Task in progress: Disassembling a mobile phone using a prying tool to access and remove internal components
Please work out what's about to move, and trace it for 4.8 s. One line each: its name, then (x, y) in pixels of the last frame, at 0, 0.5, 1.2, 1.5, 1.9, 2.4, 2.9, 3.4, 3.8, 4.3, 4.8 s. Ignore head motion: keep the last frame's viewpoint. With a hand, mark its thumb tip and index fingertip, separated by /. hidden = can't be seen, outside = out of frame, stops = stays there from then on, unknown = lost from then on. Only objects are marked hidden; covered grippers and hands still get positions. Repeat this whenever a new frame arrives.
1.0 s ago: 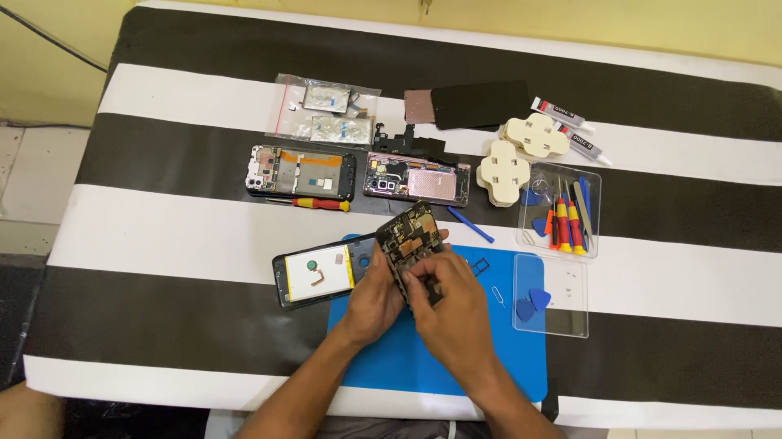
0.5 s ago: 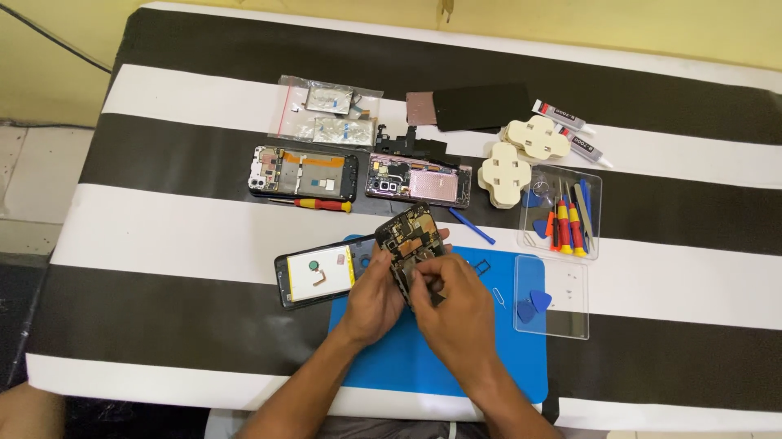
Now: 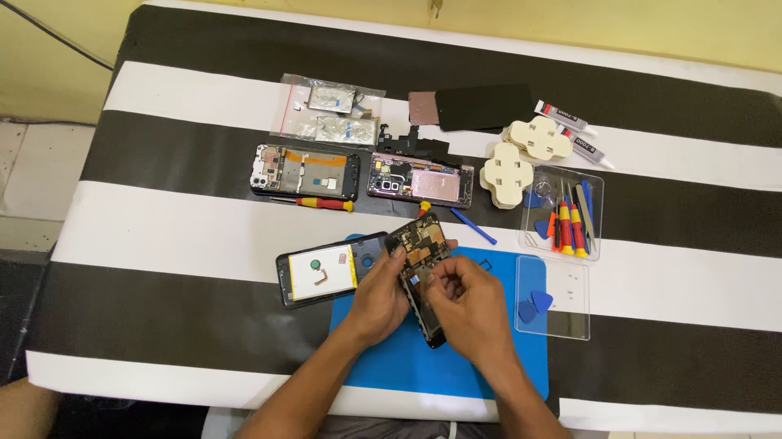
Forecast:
black phone with exposed circuit board: (424, 276) (422, 273) (412, 259) (434, 266) (400, 256) (394, 261) (393, 262) (398, 259) (412, 271) (397, 273) (391, 261)
left hand: (400, 248)/(423, 235) (400, 242)/(431, 233) (407, 261)/(411, 222) (400, 252)/(409, 218) (360, 228)/(427, 221) (357, 231)/(420, 235) (364, 235)/(419, 243) (420, 252)/(395, 213) (438, 266)/(414, 232) (410, 241)/(411, 227) (376, 225)/(414, 234)
right hand: (432, 279)/(431, 284) (426, 293)/(414, 284) (425, 303)/(429, 279) (466, 299)/(459, 281) (448, 308)/(453, 294) (433, 322)/(428, 302) (407, 328)/(408, 285) (479, 305)/(484, 287) (458, 323)/(457, 303) (426, 316)/(421, 289) (427, 323)/(430, 312)

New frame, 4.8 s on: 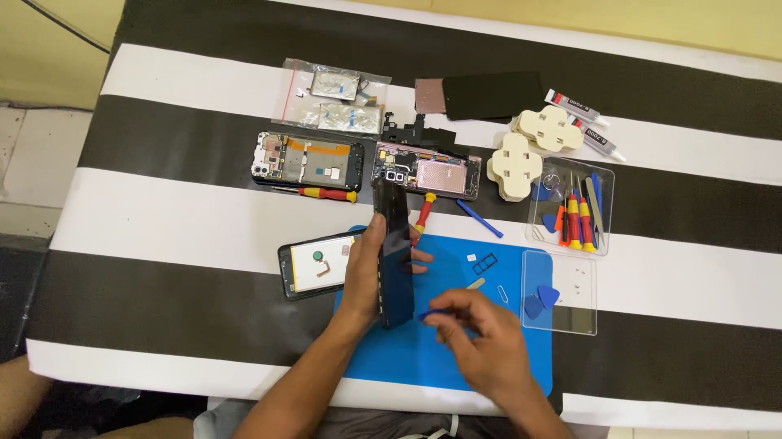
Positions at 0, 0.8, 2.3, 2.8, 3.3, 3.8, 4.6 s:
black phone with exposed circuit board: (395, 254) (419, 278) (360, 241) (360, 241) (362, 246) (356, 250) (355, 253)
blue triangular prying pick: (433, 315) (498, 222) (449, 286) (446, 286) (438, 305) (438, 294) (437, 290)
left hand: (380, 217)/(419, 227) (426, 262)/(442, 260) (319, 233)/(369, 194) (303, 246)/(369, 193) (293, 261)/(370, 198) (289, 273)/(365, 204) (305, 287)/(374, 221)
right hand: (431, 318)/(434, 306) (506, 227)/(507, 202) (448, 288)/(461, 293) (448, 289)/(459, 289) (438, 319)/(437, 302) (439, 304)/(441, 301) (439, 296)/(448, 301)

